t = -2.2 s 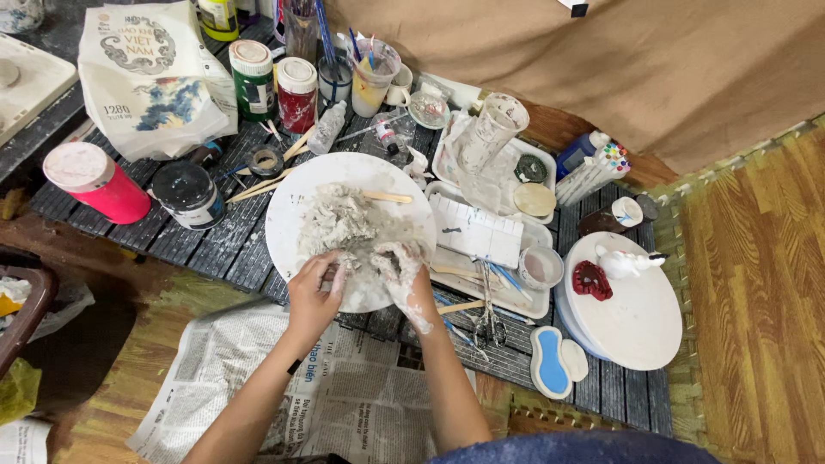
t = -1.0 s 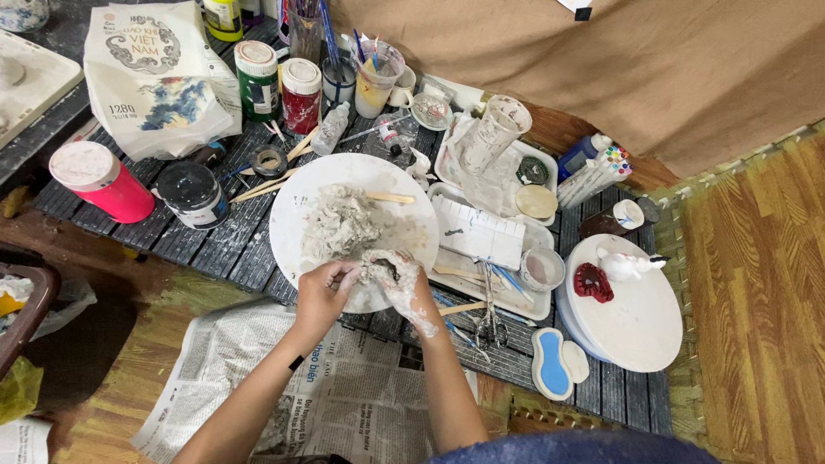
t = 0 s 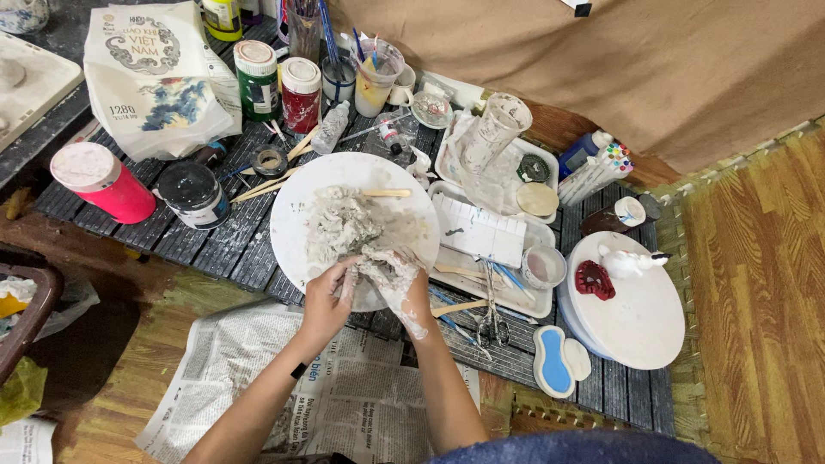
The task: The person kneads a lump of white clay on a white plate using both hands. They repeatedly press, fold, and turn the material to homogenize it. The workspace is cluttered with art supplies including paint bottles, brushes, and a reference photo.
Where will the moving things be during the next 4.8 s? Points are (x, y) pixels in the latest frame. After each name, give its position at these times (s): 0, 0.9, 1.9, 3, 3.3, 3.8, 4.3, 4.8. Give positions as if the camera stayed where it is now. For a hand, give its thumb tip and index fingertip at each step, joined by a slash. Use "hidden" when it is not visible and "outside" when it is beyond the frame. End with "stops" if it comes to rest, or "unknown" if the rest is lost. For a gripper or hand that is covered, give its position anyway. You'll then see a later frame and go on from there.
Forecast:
lump of white-grey clay: (349, 232) (350, 233) (351, 233) (344, 227) (345, 228) (336, 232) (344, 231) (369, 238)
left hand: (353, 277)/(357, 257) (368, 286)/(354, 254) (353, 276)/(343, 253) (345, 272)/(343, 258) (345, 274)/(344, 259) (338, 275)/(338, 258) (332, 271)/(333, 256) (351, 275)/(330, 237)
right hand: (369, 269)/(371, 254) (375, 272)/(378, 256) (365, 280)/(362, 253) (393, 281)/(396, 244) (405, 263)/(406, 242) (352, 234)/(353, 204) (366, 255)/(356, 225) (412, 237)/(413, 209)

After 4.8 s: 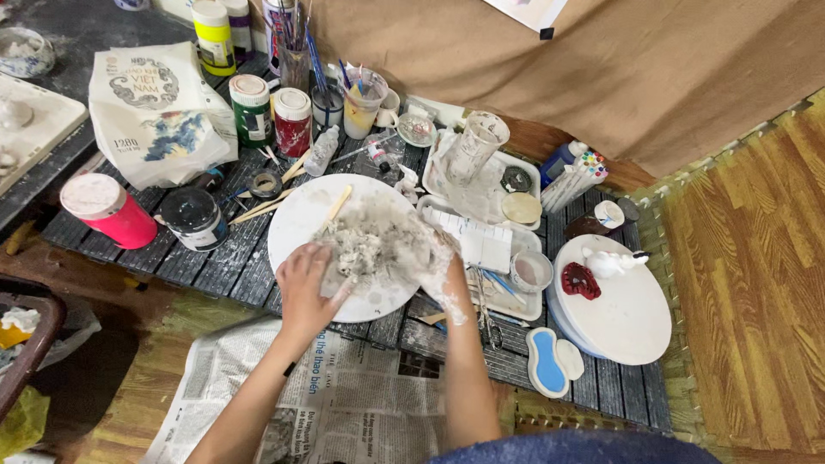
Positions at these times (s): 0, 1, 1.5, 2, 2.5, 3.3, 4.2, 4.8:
lump of white-grey clay: (366, 247) (369, 248) (366, 248) (366, 250) (366, 251) (378, 263) stops
left hand: (350, 283)/(329, 247) (352, 283)/(337, 254) (354, 284)/(336, 254) (353, 285)/(335, 255) (351, 285)/(333, 255) (384, 282)/(372, 247) (369, 258)/(361, 239) (366, 266)/(358, 240)
right hand: (406, 245)/(406, 220) (403, 229)/(398, 218) (389, 243)/(383, 226) (392, 257)/(396, 233) (391, 260)/(396, 227) (384, 267)/(390, 248) (377, 266)/(385, 243) (382, 268)/(383, 251)

